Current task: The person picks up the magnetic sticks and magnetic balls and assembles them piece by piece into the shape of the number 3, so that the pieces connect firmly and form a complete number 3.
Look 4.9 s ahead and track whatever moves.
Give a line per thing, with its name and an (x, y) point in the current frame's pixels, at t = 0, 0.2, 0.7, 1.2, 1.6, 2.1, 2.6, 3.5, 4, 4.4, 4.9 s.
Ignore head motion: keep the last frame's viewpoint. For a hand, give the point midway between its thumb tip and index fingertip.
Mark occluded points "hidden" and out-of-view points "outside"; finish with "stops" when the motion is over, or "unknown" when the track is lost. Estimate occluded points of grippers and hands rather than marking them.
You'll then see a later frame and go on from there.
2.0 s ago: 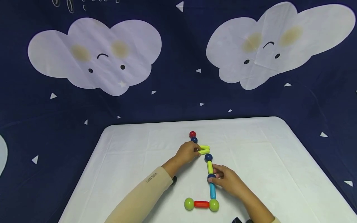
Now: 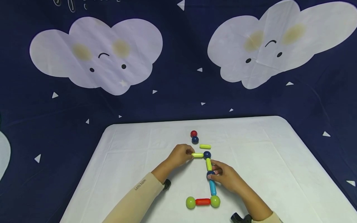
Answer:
dark blue magnetic ball: (195, 140) (195, 140) (195, 140) (195, 140) (195, 140) (194, 142) (193, 144) (187, 150) (185, 153) (184, 154) (184, 155)
left hand: (194, 156) (194, 156) (194, 151) (194, 141) (197, 139) (195, 141) (194, 144) (188, 149) (187, 153) stops
right hand: (210, 168) (210, 169) (210, 169) (210, 169) (210, 169) (209, 169) (210, 169) (211, 164) (210, 155) stops

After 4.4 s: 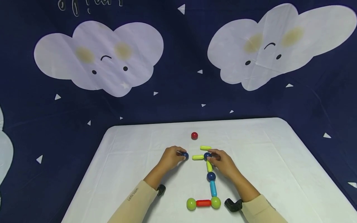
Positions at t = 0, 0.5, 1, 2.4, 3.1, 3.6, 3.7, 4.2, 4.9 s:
left hand: (186, 156) (186, 156) (186, 156) (190, 157) (193, 153) (200, 147) (201, 146) (203, 148) (200, 149)

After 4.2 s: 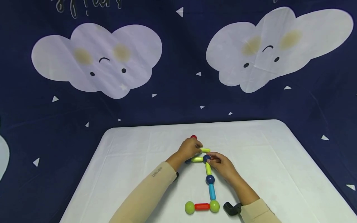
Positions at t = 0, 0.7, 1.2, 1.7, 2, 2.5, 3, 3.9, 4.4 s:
yellow magnetic stick: (205, 150) (202, 150) (193, 151) (184, 153) (179, 156) (174, 162) (175, 168) (187, 172) (196, 171)
left hand: (202, 150) (199, 151) (190, 152) (181, 155) (176, 158) (170, 164) (172, 170) (184, 173) (193, 172)
right hand: (208, 157) (208, 158) (209, 157) (209, 157) (209, 157) (209, 160) (210, 172) (209, 172) (210, 169)

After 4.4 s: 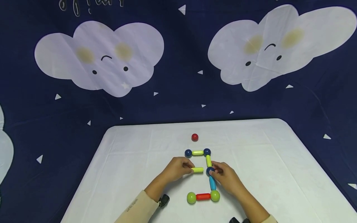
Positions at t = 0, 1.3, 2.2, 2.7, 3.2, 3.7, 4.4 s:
left hand: (194, 170) (196, 169) (189, 139) (192, 135) (195, 136) (197, 137) (193, 140)

